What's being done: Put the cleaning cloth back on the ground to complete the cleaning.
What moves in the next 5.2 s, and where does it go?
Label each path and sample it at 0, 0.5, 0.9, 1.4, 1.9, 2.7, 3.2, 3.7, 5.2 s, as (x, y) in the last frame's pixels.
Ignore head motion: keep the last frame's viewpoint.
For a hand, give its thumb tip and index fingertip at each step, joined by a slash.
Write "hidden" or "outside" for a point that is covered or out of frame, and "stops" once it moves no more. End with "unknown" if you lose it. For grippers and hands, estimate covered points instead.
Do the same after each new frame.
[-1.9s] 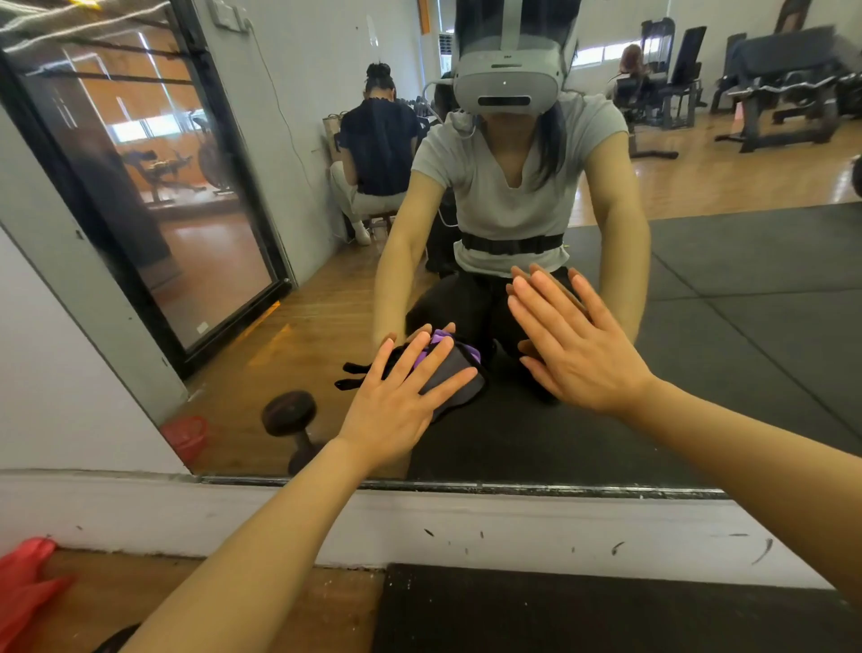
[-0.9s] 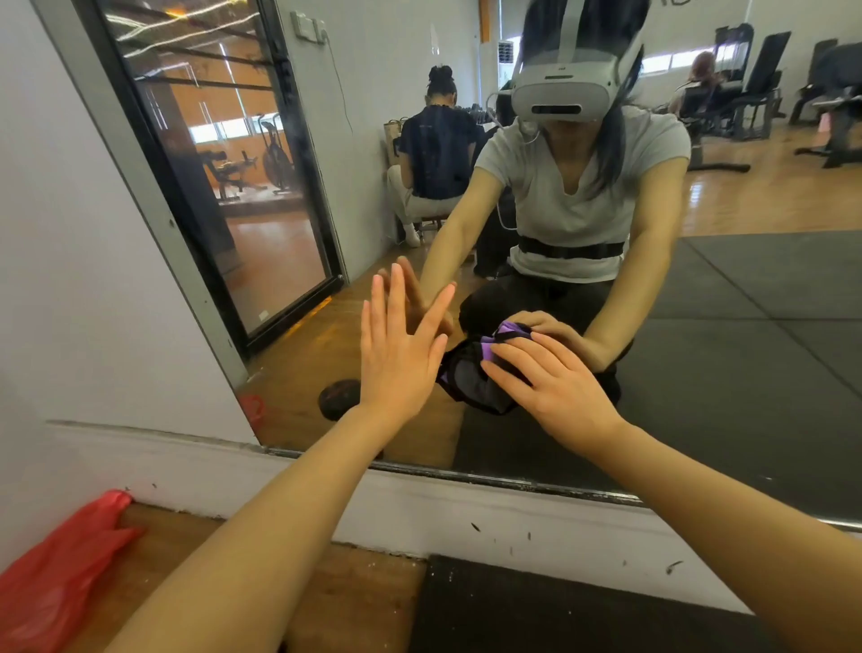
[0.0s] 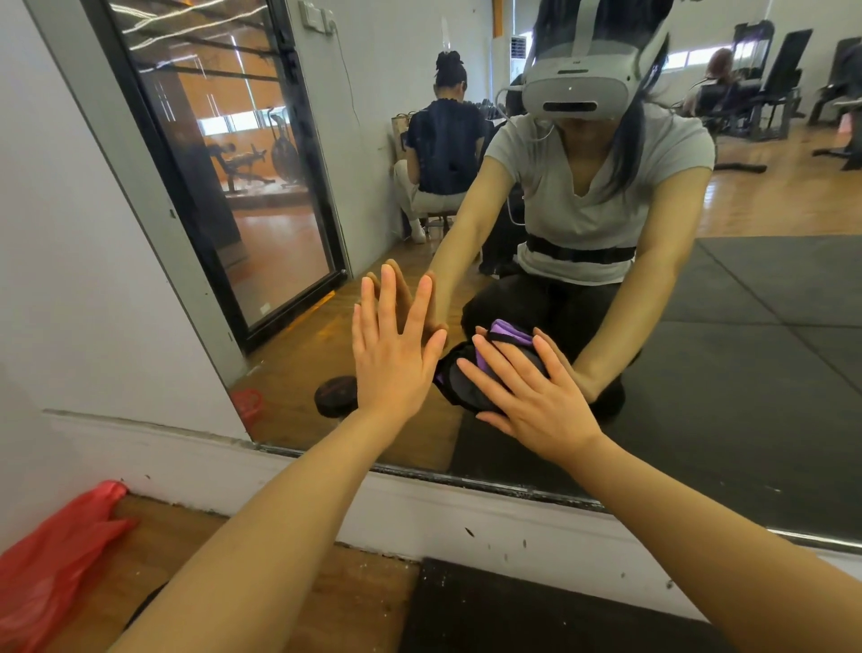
black and purple cleaning cloth: (493, 368) (496, 408) (509, 382) (503, 408) (516, 374) (513, 440) (568, 357) (574, 444) (690, 341)
left hand: (440, 329)/(418, 274) (444, 332)/(418, 275) (446, 333)/(419, 274) (447, 333)/(418, 276) (449, 331)/(418, 274) (450, 332)/(419, 275) (449, 330)/(419, 274) (447, 330)/(417, 273) (528, 366)/(510, 306)
right hand: (479, 403)/(465, 349) (487, 450)/(467, 399) (498, 428)/(486, 364) (495, 454)/(480, 397) (503, 422)/(494, 355) (507, 483)/(496, 424) (541, 399)/(548, 335) (559, 486)/(551, 427) (649, 376)/(674, 309)

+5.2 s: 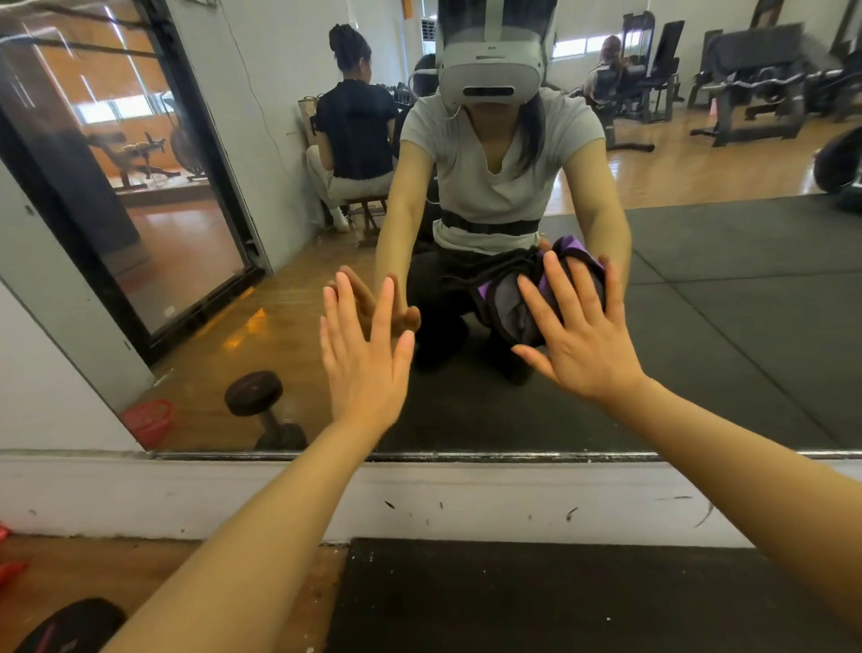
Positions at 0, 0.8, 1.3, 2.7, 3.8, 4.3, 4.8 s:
black and purple cleaning cloth: (541, 294) (552, 357) (564, 363) (607, 409) (659, 332) (675, 292) (668, 244)
left hand: (407, 333)/(380, 276) (418, 332)/(383, 282) (416, 330)/(382, 282) (417, 336)/(382, 282) (419, 336)/(382, 284) (413, 334)/(387, 284) (417, 351)/(416, 293)
right hand: (513, 330)/(525, 265) (523, 396)/(535, 336) (537, 394)/(546, 343) (578, 432)/(596, 388) (613, 356)/(660, 306) (641, 317)/(669, 262) (646, 304)/(680, 218)

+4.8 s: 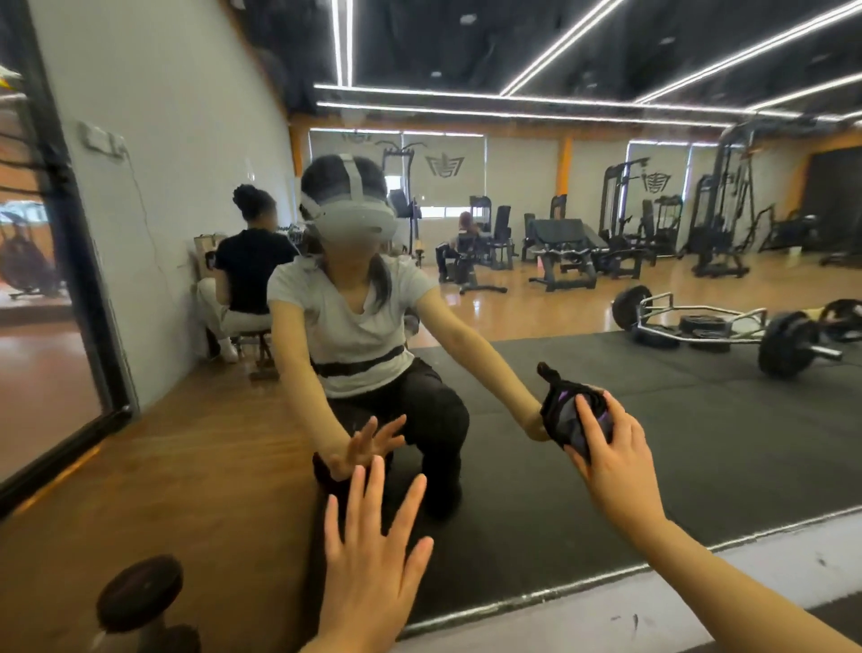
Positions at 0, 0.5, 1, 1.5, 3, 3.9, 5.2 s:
black and purple cleaning cloth: (576, 412) (656, 363) (718, 361) (709, 362) (572, 530) (598, 496) (658, 428)
left hand: (419, 527)/(408, 468) (548, 453)/(515, 412) (616, 427)/(585, 386) (609, 442)/(587, 386) (502, 451)/(482, 408) (513, 449)/(477, 410) (504, 451)/(478, 412)
right hand: (569, 455)/(583, 397) (654, 401)/(662, 349) (715, 384)/(699, 349) (702, 390)/(705, 347) (583, 567)/(556, 526) (601, 534)/(582, 491) (647, 459)/(641, 413)

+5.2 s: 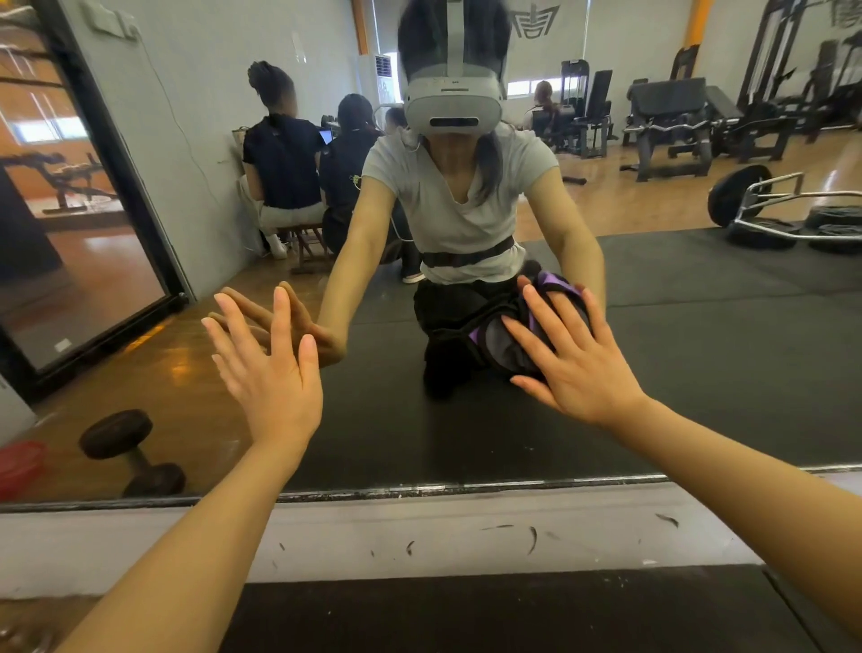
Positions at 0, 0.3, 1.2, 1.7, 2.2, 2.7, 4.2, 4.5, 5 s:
black and purple cleaning cloth: (531, 324) (522, 382) (510, 335) (516, 315) (515, 320) (533, 420) (578, 399) (580, 427) (609, 381)
left hand: (307, 337)/(274, 290) (308, 336)/(274, 289) (310, 338)/(273, 289) (311, 341)/(273, 290) (313, 339)/(271, 288) (316, 339)/(275, 290) (450, 378)/(432, 326) stops
right hand: (509, 363)/(508, 304) (505, 417)/(501, 363) (512, 350)/(506, 312) (510, 330)/(503, 290) (503, 343)/(494, 295) (546, 436)/(511, 405) (595, 412)/(553, 384) (606, 439)/(554, 416) (622, 399)/(589, 362)

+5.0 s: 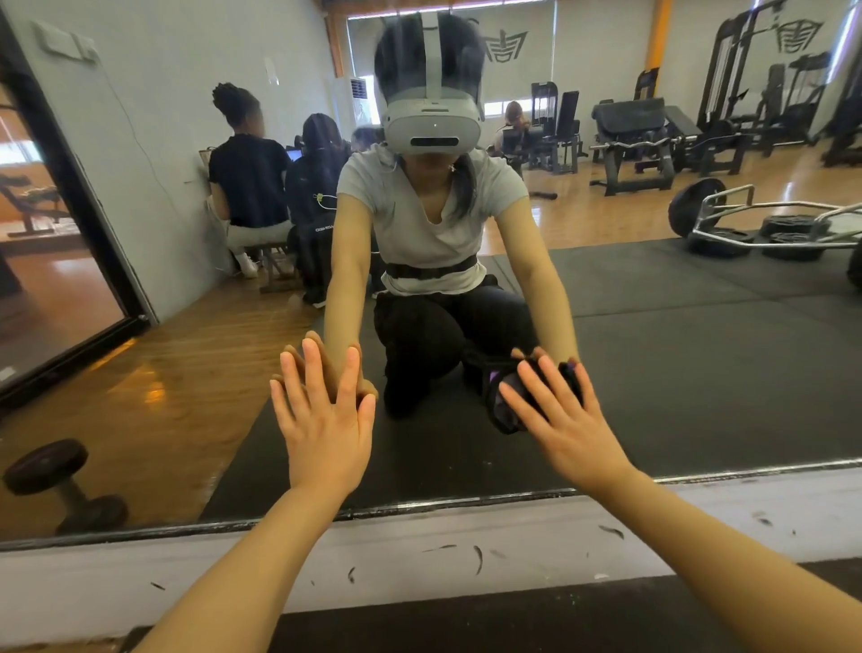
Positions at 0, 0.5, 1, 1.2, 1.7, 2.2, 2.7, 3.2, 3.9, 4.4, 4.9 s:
black and purple cleaning cloth: (531, 392) (551, 410) (567, 416) (578, 401) (597, 310) (745, 257) (776, 254) (773, 253) (628, 282) (555, 430) (590, 336)
left hand: (369, 391)/(341, 342) (370, 401)/(343, 342) (373, 402)/(342, 343) (375, 401)/(345, 342) (397, 397)/(395, 331) (571, 368)/(546, 303) (547, 364)/(563, 281) (550, 353)/(558, 280) (423, 382)/(450, 301) (426, 389)/(448, 308) (443, 394)/(450, 309)
right hand: (548, 410)/(507, 373) (576, 426)/(531, 389) (593, 433)/(546, 400) (607, 421)/(550, 386) (634, 350)/(567, 290) (752, 288)/(722, 225) (759, 287)/(747, 225) (760, 281)/(751, 227) (619, 299)/(607, 250) (570, 443)/(528, 428) (609, 356)/(568, 322)

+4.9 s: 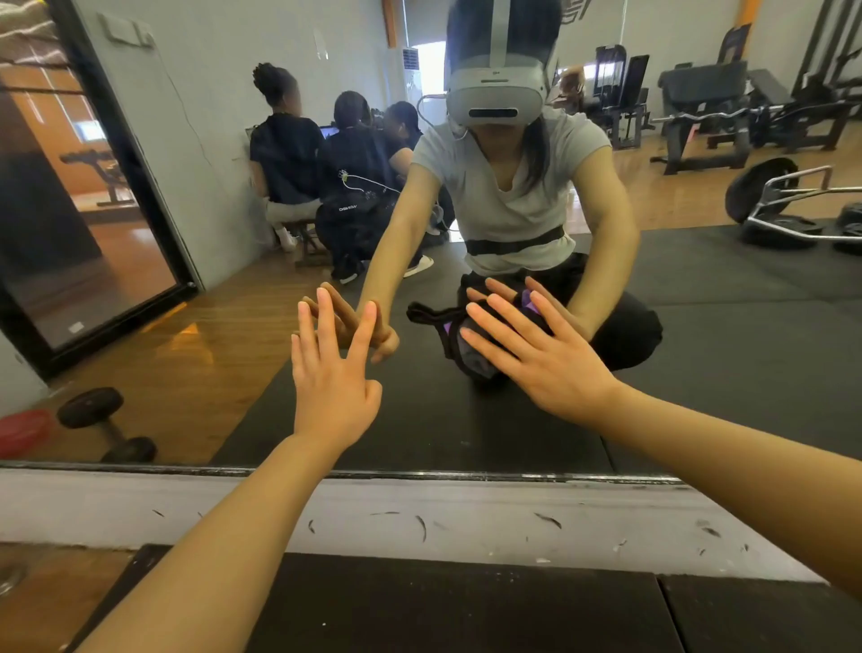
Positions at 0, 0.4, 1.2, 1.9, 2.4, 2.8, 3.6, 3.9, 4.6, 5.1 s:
black and purple cleaning cloth: (493, 333) (548, 431) (573, 409) (624, 355) (689, 333) (712, 337) (712, 365) (662, 440) (640, 428) (706, 364)
left hand: (366, 376)/(365, 299) (368, 376)/(364, 299) (386, 358)/(362, 300) (392, 357)/(362, 299) (453, 376)/(445, 315) (531, 384)/(537, 316) (542, 376)/(535, 313) (544, 375)/(538, 310) stops
right hand: (511, 353)/(472, 318) (570, 446)/(513, 430) (591, 419)/(549, 399) (639, 376)/(602, 338) (703, 357)/(660, 313) (734, 360)/(679, 322) (728, 390)/(680, 350) (685, 467)/(632, 431) (658, 449)/(607, 417) (727, 377)/(681, 344)

